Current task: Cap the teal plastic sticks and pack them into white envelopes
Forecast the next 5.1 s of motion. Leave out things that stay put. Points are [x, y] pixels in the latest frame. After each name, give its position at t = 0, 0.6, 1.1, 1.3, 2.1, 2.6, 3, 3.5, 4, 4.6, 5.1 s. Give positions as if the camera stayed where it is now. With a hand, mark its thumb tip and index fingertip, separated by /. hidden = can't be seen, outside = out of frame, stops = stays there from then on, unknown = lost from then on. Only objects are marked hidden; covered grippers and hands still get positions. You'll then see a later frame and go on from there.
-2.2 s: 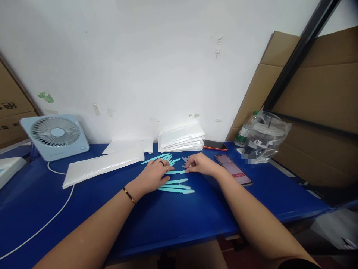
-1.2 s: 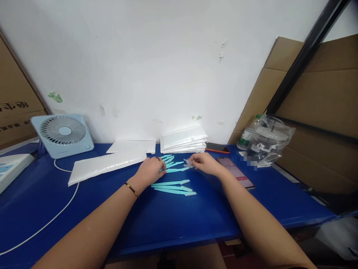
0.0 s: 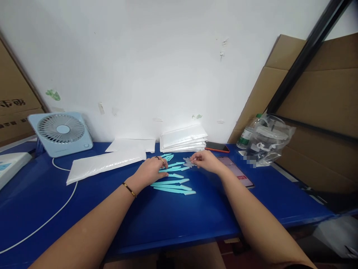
bunch of teal plastic sticks: [173, 183] [173, 183] [173, 183] [173, 183] [173, 183] [173, 183] [173, 183] [173, 183] [180, 186] [175, 190] [175, 190]
teal plastic stick: hidden hidden hidden hidden hidden hidden hidden hidden hidden [159, 162] [167, 165]
left hand: [168, 175]/[167, 169] [166, 164]/[165, 169] [166, 162]/[166, 168] [171, 166]/[169, 173] [166, 168]/[163, 170] [165, 169]/[162, 171] [165, 169]/[162, 172] [167, 171]/[165, 173] [182, 189]/[183, 179] [159, 164]/[157, 166] [168, 163]/[167, 166]
right hand: [191, 164]/[190, 164] [193, 164]/[190, 164] [189, 165]/[187, 165] [187, 171]/[185, 170] [192, 165]/[191, 165] [193, 166]/[192, 166] [189, 168]/[189, 167] [187, 170]/[187, 169] [189, 160]/[187, 158] [191, 164]/[187, 164] [187, 160]/[185, 160]

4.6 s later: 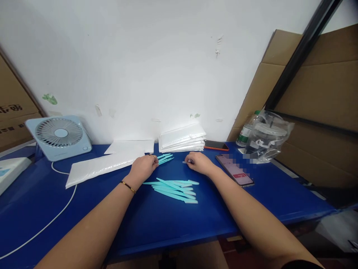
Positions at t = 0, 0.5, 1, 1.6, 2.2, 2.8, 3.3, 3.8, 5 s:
teal plastic stick: [158, 162] [166, 166] [166, 166] [167, 171] [169, 179] [169, 179] [169, 179] [169, 179] hidden
teal plastic stick: hidden hidden hidden hidden [164, 166] [167, 161] [167, 162] [167, 163] [169, 174]
left hand: [158, 164]/[156, 166] [166, 163]/[165, 166] [169, 162]/[166, 170] [170, 167]/[168, 174] [160, 164]/[158, 169] [162, 160]/[161, 165] [162, 161]/[161, 166] [162, 161]/[161, 166] [160, 167]/[161, 164]
right hand: [190, 163]/[186, 164] [186, 159]/[184, 160] [184, 161]/[179, 162] [178, 169]/[175, 172] [195, 162]/[194, 161] [188, 157]/[184, 158] [184, 161]/[181, 161] [185, 161]/[182, 160] [191, 156]/[191, 157]

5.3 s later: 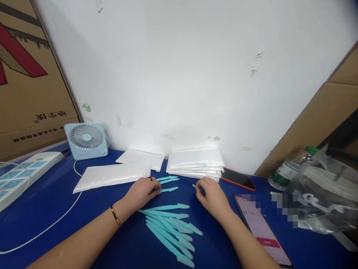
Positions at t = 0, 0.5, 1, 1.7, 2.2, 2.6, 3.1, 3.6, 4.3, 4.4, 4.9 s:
teal plastic stick: [163, 191] [165, 189] [165, 188] [164, 200] [164, 200] [164, 200] [164, 200] [164, 200] hidden hidden hidden
teal plastic stick: hidden hidden hidden [163, 181] [164, 185] [172, 188] [172, 188] [171, 190] hidden hidden hidden
teal plastic stick: hidden hidden hidden hidden [159, 180] [159, 180] [159, 180] [159, 180] [168, 184] stops
small clear plastic cap: hidden hidden hidden [214, 203] [205, 199] [193, 192] [191, 192] [183, 190] hidden hidden hidden
small clear plastic cap: hidden hidden hidden [206, 188] [206, 188] hidden hidden hidden [194, 191] [193, 189] [191, 185]
left hand: [161, 191]/[160, 191] [162, 185]/[162, 189] [161, 184]/[162, 188] [160, 186]/[162, 182] [159, 183]/[156, 187] [164, 185]/[163, 192] [164, 185]/[163, 192] [165, 187]/[164, 193] [167, 192]/[171, 186] [168, 193]/[173, 188] [168, 195]/[173, 188]
right hand: [200, 188]/[198, 190] [191, 190]/[188, 192] [192, 191]/[188, 192] [214, 190]/[212, 190] [206, 201]/[207, 199] [199, 184]/[199, 185] [196, 185]/[196, 185] [187, 189]/[189, 190] [199, 191]/[194, 190] [198, 191]/[193, 189] [196, 188]/[191, 186]

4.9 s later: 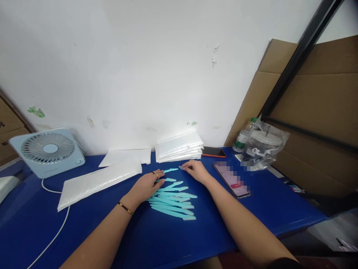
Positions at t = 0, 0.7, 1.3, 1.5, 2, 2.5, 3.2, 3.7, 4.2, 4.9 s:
bunch of teal plastic sticks: [171, 202] [171, 202] [172, 200] [172, 203] [178, 176] [167, 179] [178, 184] [180, 174] [186, 174] [193, 166]
left hand: [165, 180]/[167, 174] [167, 183]/[170, 175] [168, 209]/[169, 187] [167, 208]/[169, 203] [180, 182]/[178, 179] [175, 178]/[176, 173] [187, 201]/[175, 205] [186, 185]/[182, 191] [159, 169]/[176, 174] [103, 179]/[111, 172]
right hand: [185, 168]/[181, 168] [182, 171]/[179, 170] [183, 222]/[172, 183] [184, 210]/[174, 203] [183, 181]/[177, 171] [156, 188]/[151, 178] [185, 182]/[171, 169] [177, 167]/[178, 163] [184, 163]/[190, 167] [191, 153]/[195, 161]

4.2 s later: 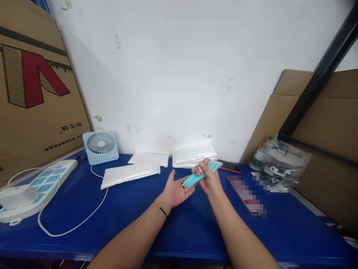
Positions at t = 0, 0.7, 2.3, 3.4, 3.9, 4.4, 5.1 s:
white padded envelope: [130, 173] [133, 171] hidden [163, 191] [194, 180] [195, 217] [189, 224]
bunch of teal plastic sticks: [200, 174] [206, 171] [201, 168] [187, 178] [192, 181] [195, 212] hidden
left hand: [177, 169]/[191, 176] [133, 171]/[138, 167] unknown
right hand: [199, 164]/[204, 169] [205, 159]/[209, 167] [195, 164]/[194, 163] [193, 166]/[190, 166] [209, 180]/[202, 175] [212, 240]/[204, 239] outside/[200, 259]

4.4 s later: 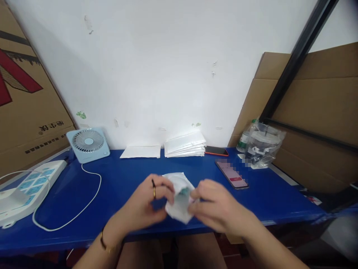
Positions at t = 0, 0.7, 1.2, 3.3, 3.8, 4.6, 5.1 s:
white padded envelope: [178, 194] [178, 202] [168, 156] [161, 141] stops
white padded envelope: hidden [184, 136] [184, 136] [165, 168] [161, 161] [135, 156] [118, 170]
left hand: [169, 203]/[175, 204] [168, 233]/[177, 229] [155, 211]/[153, 197] [149, 175]/[161, 161] [143, 163]/[159, 151] [112, 160]/[137, 145] [149, 179]/[150, 153]
right hand: [196, 211]/[189, 211] [192, 237]/[190, 229] [182, 154]/[182, 159] [194, 158]/[196, 154] [194, 158]/[195, 154] [194, 158]/[194, 156] [209, 181]/[202, 159]

